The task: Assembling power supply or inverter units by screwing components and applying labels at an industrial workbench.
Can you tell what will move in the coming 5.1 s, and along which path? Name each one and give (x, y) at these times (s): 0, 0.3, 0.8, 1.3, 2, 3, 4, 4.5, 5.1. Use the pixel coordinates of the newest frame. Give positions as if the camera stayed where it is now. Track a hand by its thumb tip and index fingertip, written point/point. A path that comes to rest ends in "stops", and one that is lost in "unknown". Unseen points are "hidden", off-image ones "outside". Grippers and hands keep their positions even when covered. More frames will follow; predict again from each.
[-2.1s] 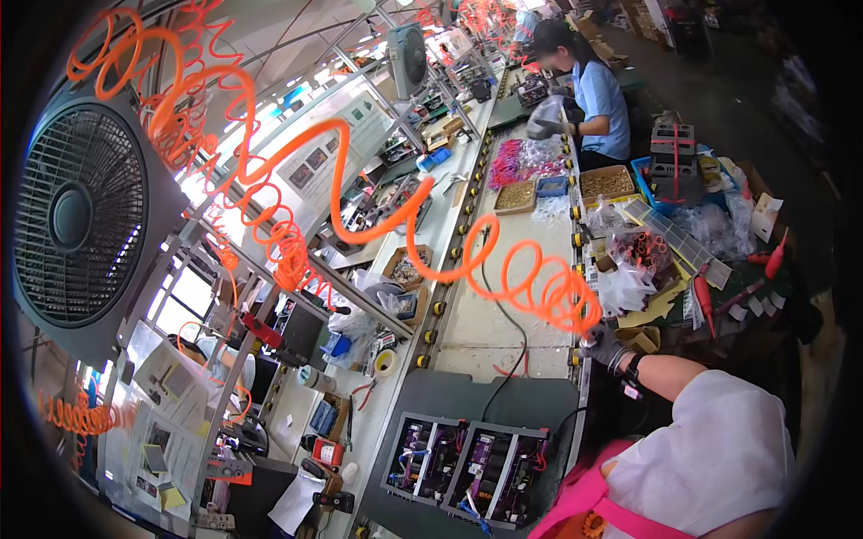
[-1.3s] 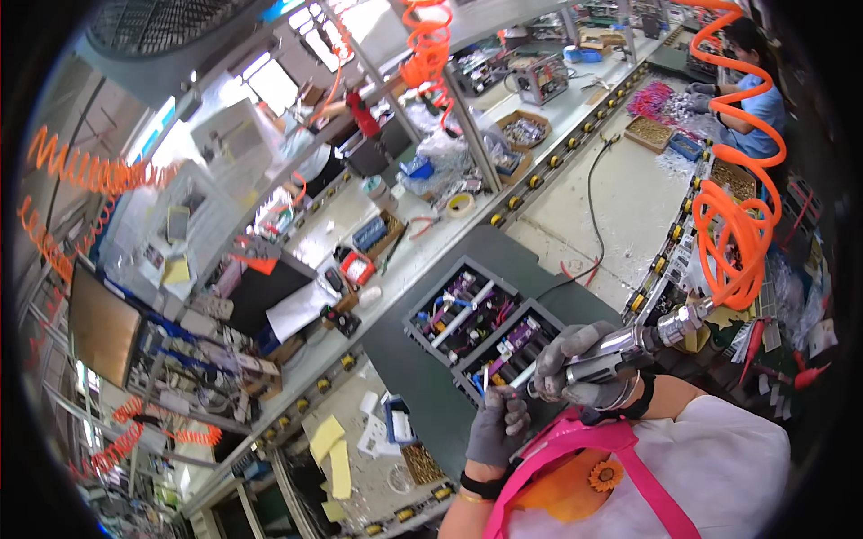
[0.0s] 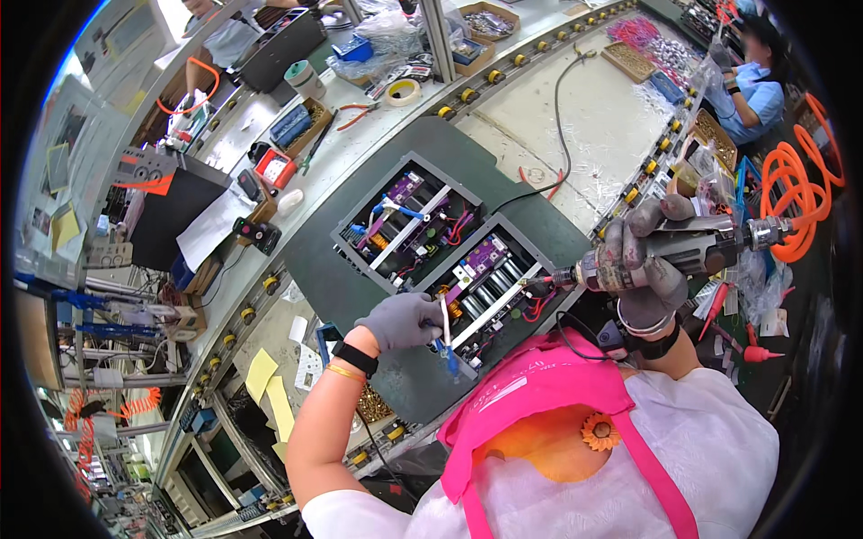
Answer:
pneumatic screwdriver with orange coiled hose: (667, 255) (658, 236) (606, 231) (551, 225) (509, 220) (584, 200) (591, 215) (589, 228) (598, 203)
white cable with blue ends: (445, 327) (488, 285) (489, 262) (484, 270) hidden (468, 264) hidden hidden (473, 276)
left hand: (440, 331)/(437, 324) (483, 292)/(472, 287) (481, 270)/(469, 273) (479, 284)/(469, 286) (465, 254)/(462, 255) (444, 261)/(457, 261) (444, 255)/(471, 263) (441, 265)/(472, 270) (471, 285)/(462, 283)
right hand: (657, 278)/(673, 200) (643, 250)/(659, 183) (553, 239)/(567, 199) (508, 237)/(509, 202) (479, 238)/(478, 208) (522, 223)/(535, 174) (532, 240)/(545, 188) (543, 245)/(551, 195) (557, 218)/(564, 171)

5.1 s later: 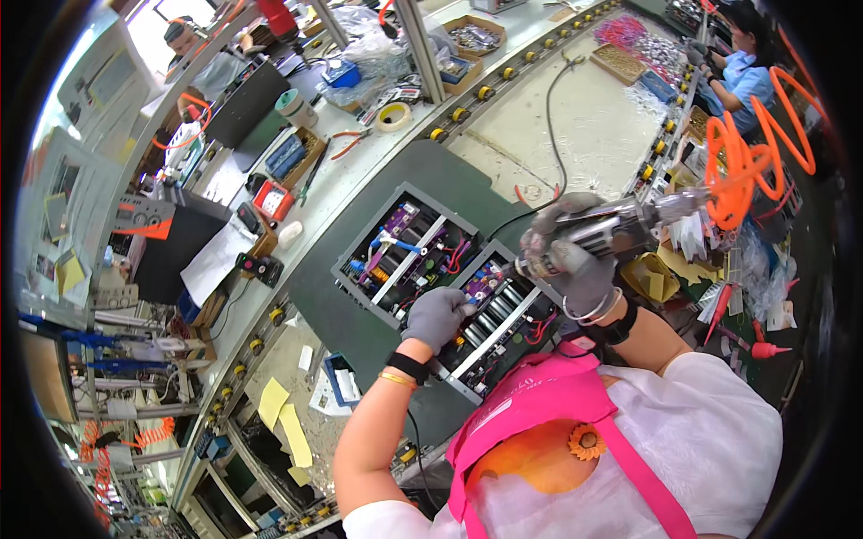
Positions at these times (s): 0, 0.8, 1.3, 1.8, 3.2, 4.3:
pneumatic screwdriver with orange coiled hose: (593, 233) (510, 259) (491, 259) (513, 148) (462, 148) (451, 155)
white cable with blue ends: (475, 302) (468, 299) (457, 304) (444, 310) hidden hidden
white cable with blue ends: (402, 244) (402, 244) (402, 244) (402, 244) (402, 244) (401, 226)
left hand: (474, 311)/(464, 309) (465, 303)/(457, 294) (461, 293)/(454, 299) (402, 284)/(408, 276) (371, 247)/(392, 252) (394, 232)/(385, 233)
right hand: (553, 250)/(558, 203) (474, 285)/(467, 256) (463, 290)/(460, 264) (466, 193)/(453, 139) (430, 174)/(422, 133) (411, 179)/(409, 149)

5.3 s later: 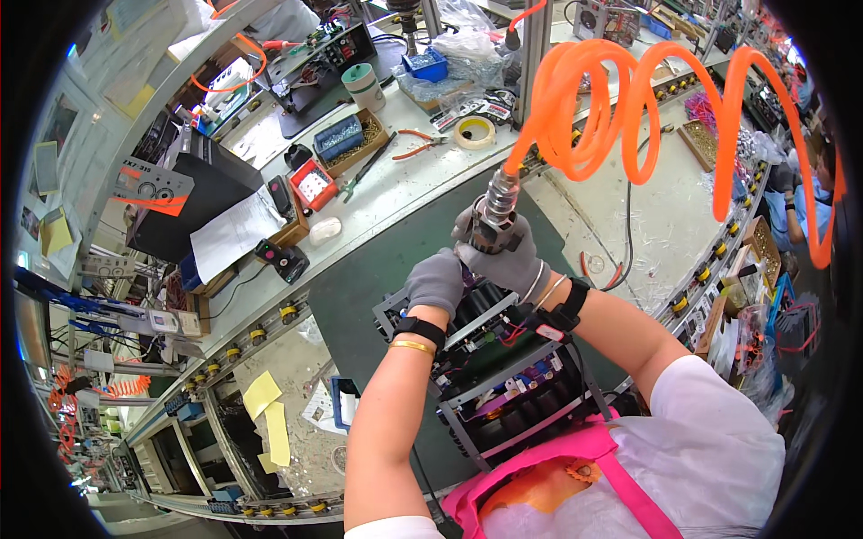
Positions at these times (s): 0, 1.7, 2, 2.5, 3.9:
pneumatic screwdriver with orange coiled hose: (492, 224) (587, 234) (615, 224) (617, 224) (500, 237)
white cable with blue ends: hidden (428, 300) (426, 294) (422, 301) (445, 292)
left hand: (452, 266)/(444, 267) (384, 294)/(399, 295) (424, 293)/(405, 285) (412, 324)/(415, 294) (438, 298)/(430, 291)
right hand: (457, 248)/(460, 222) (536, 264)/(541, 203) (579, 237)/(587, 172) (586, 230)/(588, 176) (458, 261)/(455, 230)

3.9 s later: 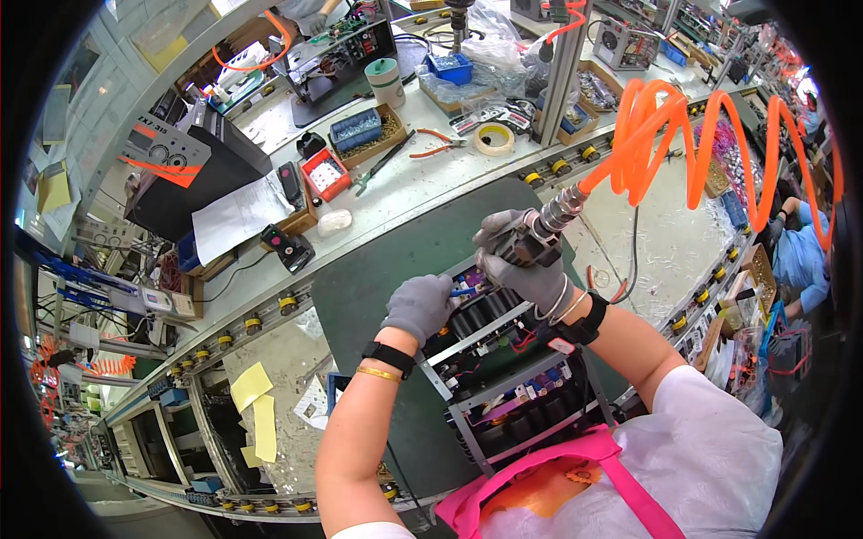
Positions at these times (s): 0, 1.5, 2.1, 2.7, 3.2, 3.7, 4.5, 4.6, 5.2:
pneumatic screwdriver with orange coiled hose: (530, 240) (530, 284) (596, 291) (599, 269) (574, 239) (545, 239) (521, 237) (520, 237) (493, 241)
left hand: (453, 298)/(444, 290) (433, 298)/(446, 298) (458, 276)/(480, 272) (462, 283)/(482, 295) (446, 287)/(426, 280) (446, 294)/(430, 282) (445, 286)/(436, 287) (444, 285)/(437, 286) (453, 283)/(441, 282)
right hand: (486, 260)/(486, 228) (492, 278)/(491, 260) (554, 299)/(572, 256) (554, 285)/(572, 238) (527, 251)/(537, 211) (496, 257)/(502, 224) (478, 261)/(483, 231) (476, 261)/(483, 233) (465, 264)/(461, 237)

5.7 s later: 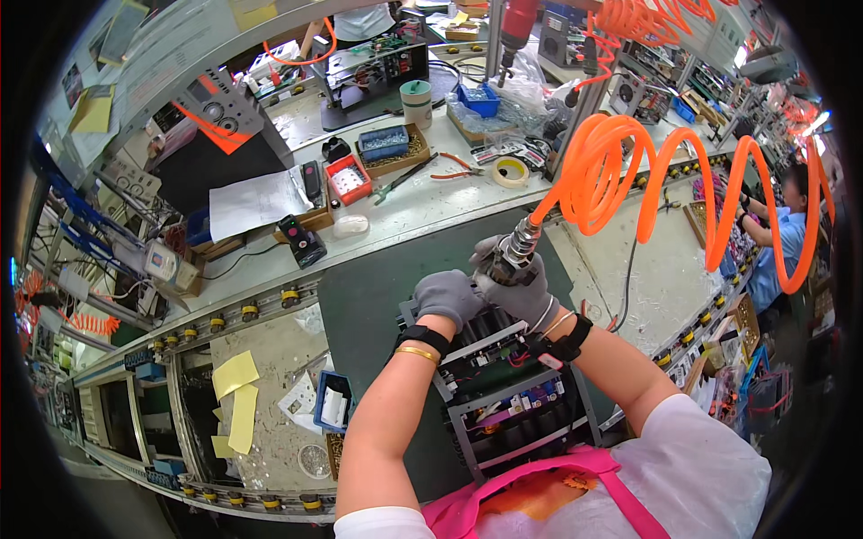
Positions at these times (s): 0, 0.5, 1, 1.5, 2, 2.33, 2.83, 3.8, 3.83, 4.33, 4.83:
pneumatic screwdriver with orange coiled hose: (510, 257) (573, 249) (699, 383) (706, 405) (686, 376) (686, 389) stops
red glue squeeze bottle: hidden hidden hidden (692, 466) (692, 466) (692, 466) (681, 458) (529, 344) (510, 342) (458, 332) (594, 326)
left hand: (482, 292)/(460, 293) (340, 414)/(343, 405) (359, 455)/(353, 454) (359, 462)/(351, 458) (404, 459)/(395, 448) (461, 438)/(452, 423) (499, 441)/(493, 422) (423, 466)/(415, 458) (421, 463)/(413, 456) (418, 421)/(413, 413) (429, 375)/(411, 378)
right hand: (479, 278)/(480, 250) (528, 267)/(536, 232) (693, 362)/(706, 340) (688, 385)/(698, 384) (672, 369)/(690, 369) (696, 405)/(709, 403) (680, 458)/(693, 454) (534, 368)/(552, 333) (514, 363)/(529, 329) (461, 343)/(465, 319) (594, 336)/(603, 305)

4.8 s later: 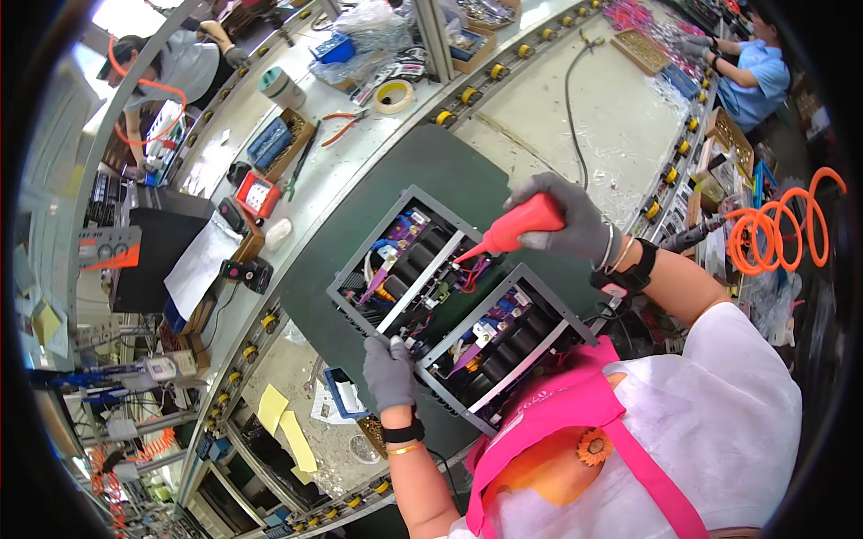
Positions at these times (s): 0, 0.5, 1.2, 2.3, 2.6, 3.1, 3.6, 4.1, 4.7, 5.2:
red glue squeeze bottle: (523, 224) (514, 231) (468, 303) (431, 315) (434, 317) (403, 274) (376, 276) (383, 268) (438, 232) (413, 283)
open inverter unit with purple circuit board: (411, 269) (411, 269) (412, 272) (403, 261) (402, 260) (372, 236) (373, 229) (369, 229) (357, 216) (357, 216)
left hand: (396, 337)/(383, 346) (398, 360)/(374, 347) (397, 346)/(403, 334) (411, 341)/(392, 323) (409, 340)/(390, 323) (325, 294)/(340, 296) (318, 293)/(331, 283) (314, 285)/(331, 282) (302, 297)/(332, 294) (473, 430)/(465, 421)
right hand: (526, 237)/(519, 197) (515, 247)/(509, 213) (476, 312)/(452, 296) (431, 333)/(410, 304) (435, 336)/(411, 307) (407, 285)/(386, 261) (379, 286)/(358, 260) (383, 283)/(361, 247) (435, 248)/(424, 207) (420, 286)/(397, 279)

